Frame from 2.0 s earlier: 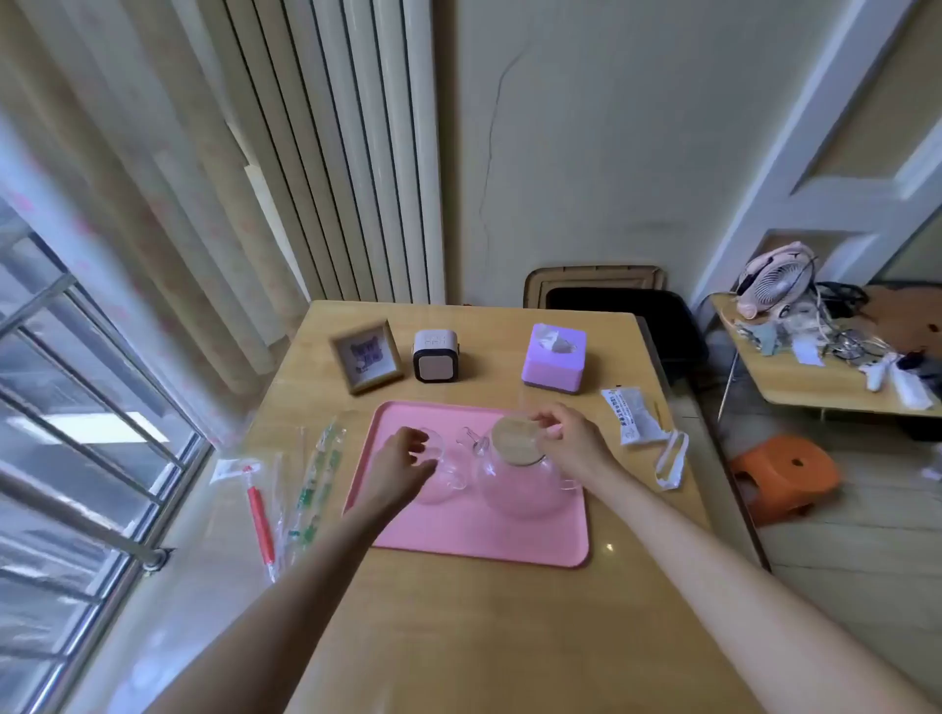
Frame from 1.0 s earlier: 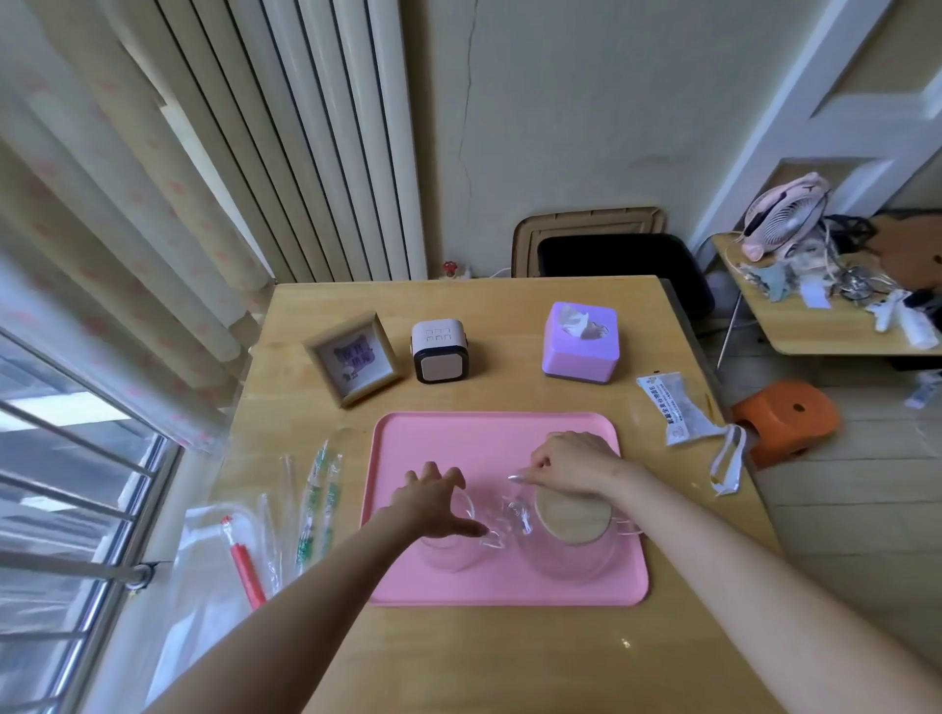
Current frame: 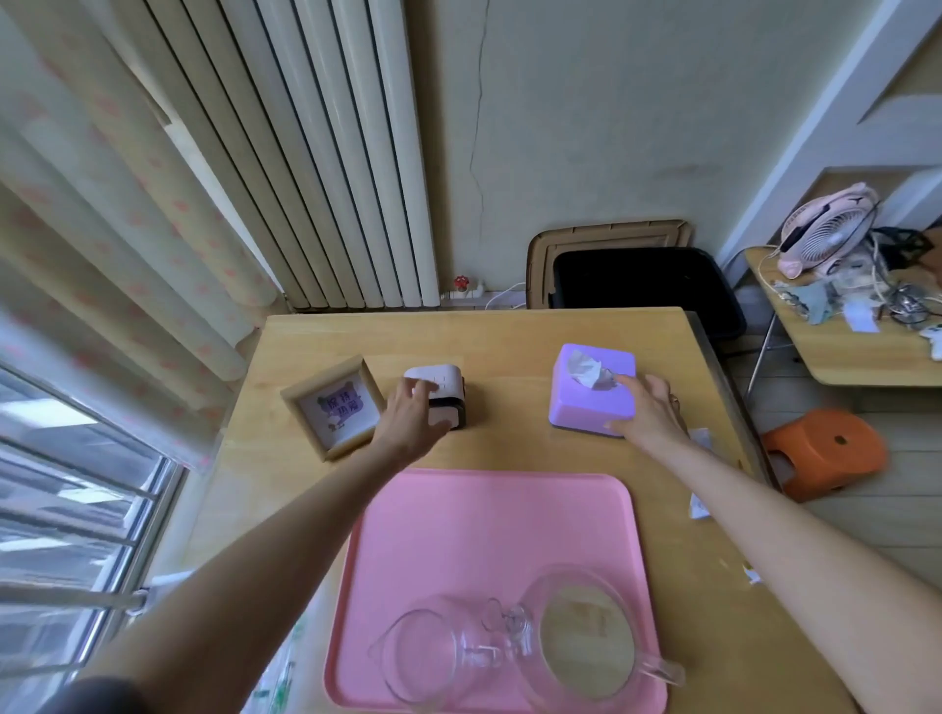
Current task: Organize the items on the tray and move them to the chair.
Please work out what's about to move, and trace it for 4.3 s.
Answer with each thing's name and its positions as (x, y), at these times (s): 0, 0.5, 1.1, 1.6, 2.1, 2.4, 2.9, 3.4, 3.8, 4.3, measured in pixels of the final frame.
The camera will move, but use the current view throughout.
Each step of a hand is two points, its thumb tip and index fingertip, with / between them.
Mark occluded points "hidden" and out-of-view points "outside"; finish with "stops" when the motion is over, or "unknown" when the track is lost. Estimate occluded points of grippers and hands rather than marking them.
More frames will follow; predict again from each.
small white and black speaker: (437, 396) (439, 396) (457, 433) (486, 495) (497, 503) (494, 518) stops
purple tissue box: (593, 389) (591, 382) (578, 484) (579, 506) (583, 510) (584, 515) (580, 526) stops
wooden picture frame: (337, 406) (337, 406) (337, 406) (337, 406) (337, 406) (337, 406) (346, 407) (353, 420) (371, 446) (410, 494)
left hand: (447, 420)/(431, 382) (433, 419)/(417, 358) (450, 458)/(441, 396) (479, 528)/(475, 460) (515, 523)/(463, 480) (508, 505)/(465, 497) (321, 391)/(273, 359) (333, 422)/(319, 405) (345, 437)/(330, 442) (371, 508)/(370, 510)
right hand: (608, 426)/(617, 380) (606, 419)/(608, 388) (601, 531)/(587, 487) (635, 540)/(607, 500) (579, 469)/(570, 454) (562, 464)/(556, 446) (478, 431)/(475, 412) (439, 429)/(436, 412) (424, 424)/(419, 407) (484, 441)/(483, 427)

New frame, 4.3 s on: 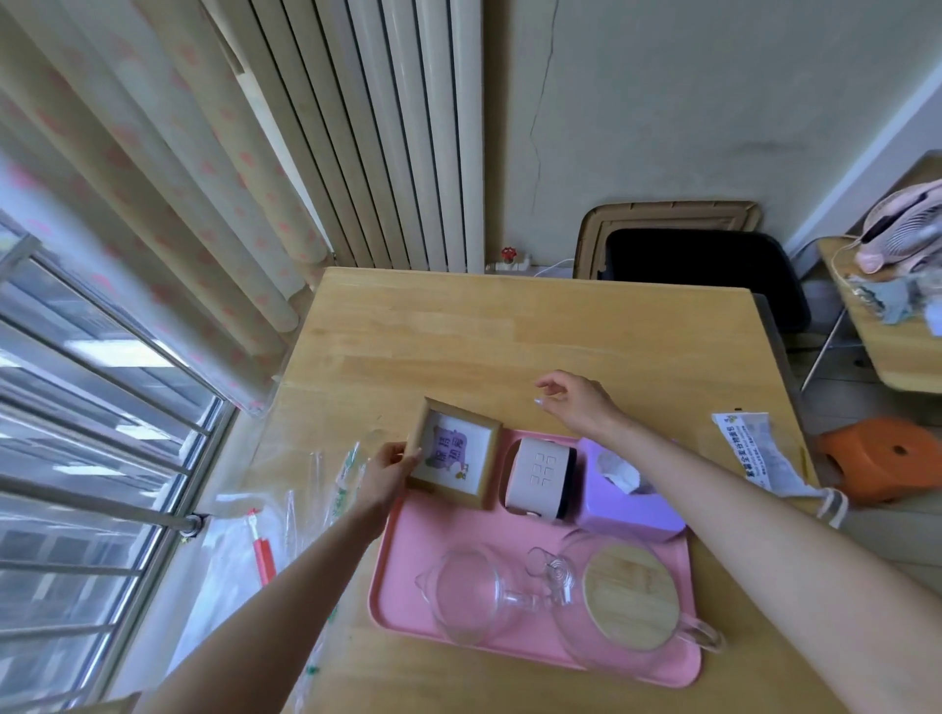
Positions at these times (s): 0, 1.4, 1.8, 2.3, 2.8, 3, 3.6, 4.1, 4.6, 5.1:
pink plastic tray: (536, 548) (537, 542) (533, 554) (538, 616) (509, 678) (512, 675) (507, 659) (510, 659) (502, 706) outside
wooden picture frame: (452, 450) (434, 472) stops
left hand: (421, 455)/(419, 457) (418, 509)/(404, 515) (386, 541)/(381, 566) (355, 622)/(359, 625) outside outside outside outside outside outside
right hand: (536, 402)/(535, 389) (657, 433)/(653, 439) (638, 434)/(636, 458) (656, 463)/(654, 510) (666, 577)/(678, 627) (668, 578)/(675, 617) (546, 536)/(561, 559) (556, 556)/(555, 545) (560, 582)/(538, 571) (518, 679)/(491, 679)

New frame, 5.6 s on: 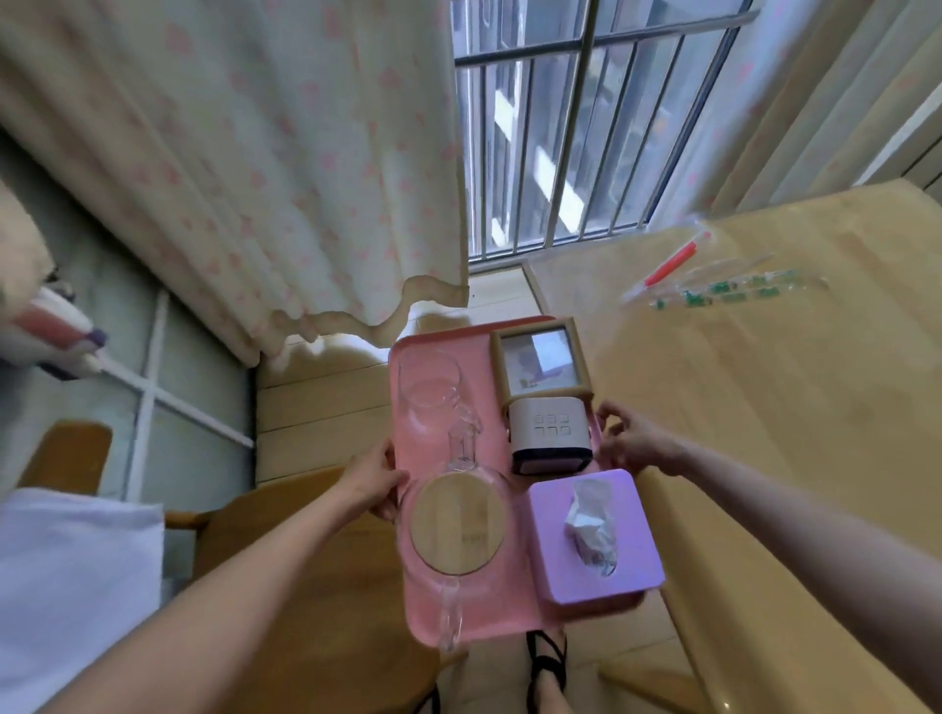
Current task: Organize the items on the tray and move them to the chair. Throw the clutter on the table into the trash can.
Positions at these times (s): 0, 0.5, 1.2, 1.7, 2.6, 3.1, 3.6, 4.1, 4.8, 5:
pink plastic tray: (508, 477) (372, 542) (327, 593) (330, 586) (326, 579) stops
bunch of wrapped straws: (706, 280) (706, 280) (706, 280) (706, 280) (706, 280) (706, 280) (706, 280) (706, 280) (715, 292) (723, 310)
left hand: (405, 473)/(401, 462) (272, 548)/(270, 535) (258, 609)/(255, 600) (263, 599)/(260, 592) (259, 526)/(258, 515) (422, 422)/(425, 413) (652, 380)/(648, 370) (702, 316)/(657, 269) (733, 308)/(697, 268) (733, 300)/(718, 295)
right hand: (608, 458)/(606, 434) (459, 503)/(453, 486) (407, 562)/(400, 550) (403, 567)/(398, 552) (376, 540)/(382, 529) (525, 466)/(527, 455) (737, 473)/(734, 463) (757, 431)/(765, 423) (780, 401)/(791, 393) (794, 399)/(806, 391)

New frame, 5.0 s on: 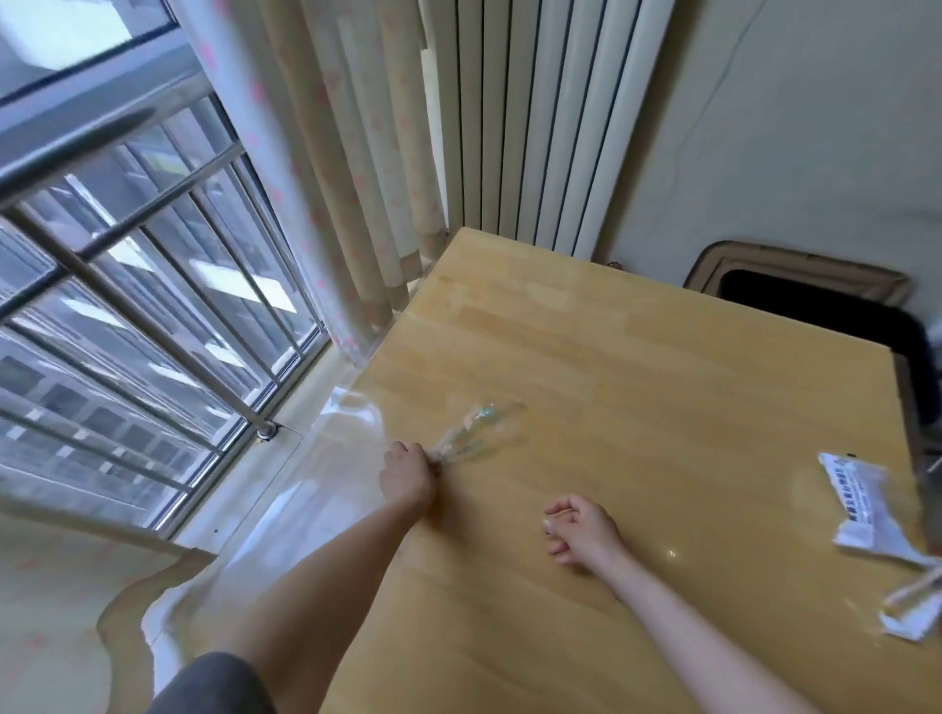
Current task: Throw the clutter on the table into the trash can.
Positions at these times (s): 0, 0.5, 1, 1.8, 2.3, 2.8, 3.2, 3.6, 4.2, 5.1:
bunch of wrapped straws: (434, 453) (567, 498) (676, 542) (586, 703) outside outside outside outside outside outside
torn white printed wrapper: (870, 511) (870, 511) (862, 508) (688, 583) outside outside outside outside outside outside
left hand: (431, 462)/(417, 460) (593, 471)/(594, 484) (696, 537)/(729, 545) (599, 703)/(600, 696) outside outside outside outside outside outside
right hand: (547, 526)/(548, 520) (696, 502)/(691, 487) (837, 537)/(855, 450) (710, 593)/(681, 579) outside outside outside outside outside outside

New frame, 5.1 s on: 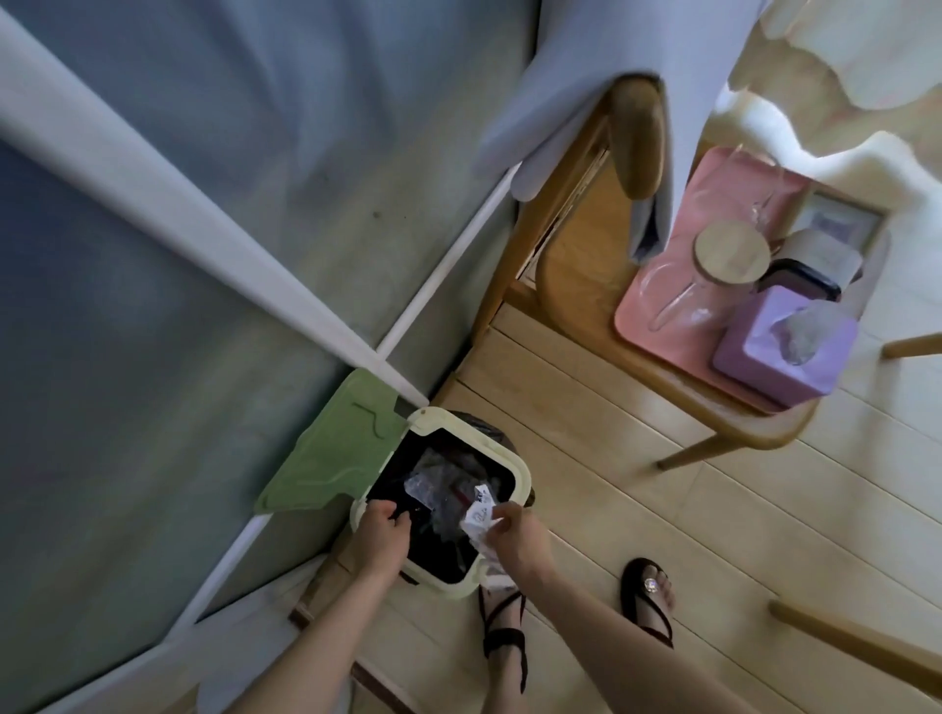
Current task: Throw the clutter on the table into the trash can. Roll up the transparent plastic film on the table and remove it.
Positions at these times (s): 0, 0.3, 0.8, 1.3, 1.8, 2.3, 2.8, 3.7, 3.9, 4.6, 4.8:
torn white printed wrapper: (480, 523) (431, 515) hidden hidden hidden hidden hidden hidden hidden hidden hidden
left hand: (398, 520)/(389, 518) (399, 523)/(409, 523) (499, 520)/(507, 525) outside outside unknown
right hand: (500, 536)/(487, 517) (479, 537)/(475, 523) (598, 560)/(575, 549) outside unknown

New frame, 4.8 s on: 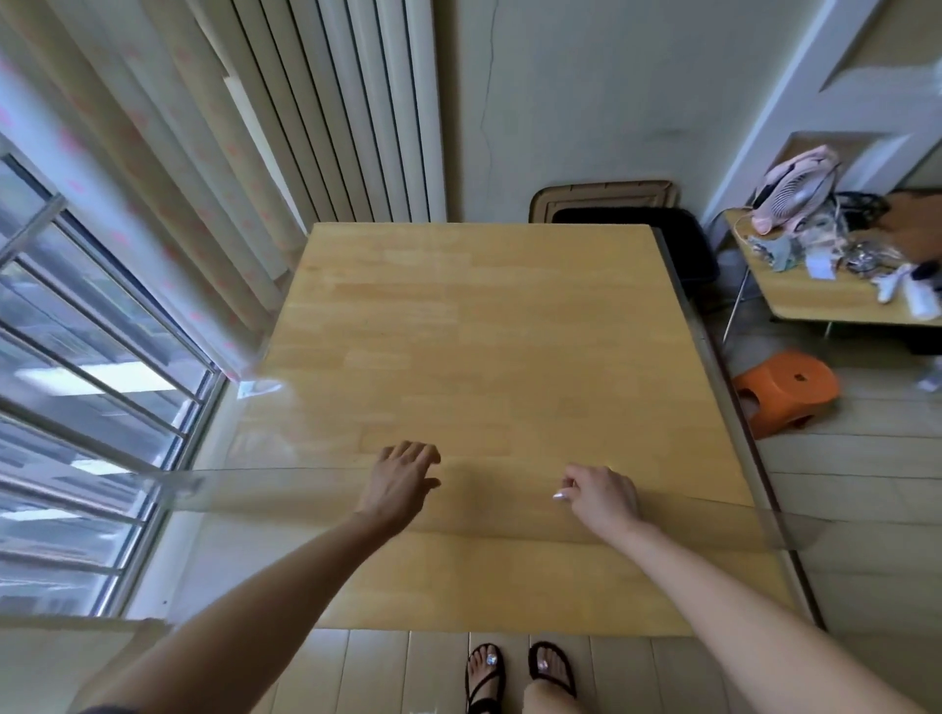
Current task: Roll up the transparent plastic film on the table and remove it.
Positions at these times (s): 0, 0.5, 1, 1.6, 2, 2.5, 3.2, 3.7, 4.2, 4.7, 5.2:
transparent plastic table film: (486, 471) (484, 488) (484, 480) (486, 443) (480, 435) (484, 414) (485, 371) (485, 343) (486, 303) (484, 283) (470, 288)
left hand: (437, 483)/(435, 457) (443, 544)/(462, 456) (450, 513)/(448, 438) (458, 418)/(455, 374) (456, 420)/(452, 368) (441, 407)/(439, 345) (458, 381)/(455, 300) (463, 331)/(478, 289) (500, 288)/(497, 237) (501, 281)/(497, 236) (520, 288)/(515, 250)
right hand: (560, 485)/(564, 487) (511, 504)/(520, 459) (529, 473)/(515, 437) (541, 484)/(523, 400) (536, 432)/(515, 370) (542, 437)/(521, 374) (549, 374)/(520, 331) (560, 320)/(530, 287) (552, 297)/(541, 264) (558, 259)/(547, 232) (620, 291)/(609, 264)

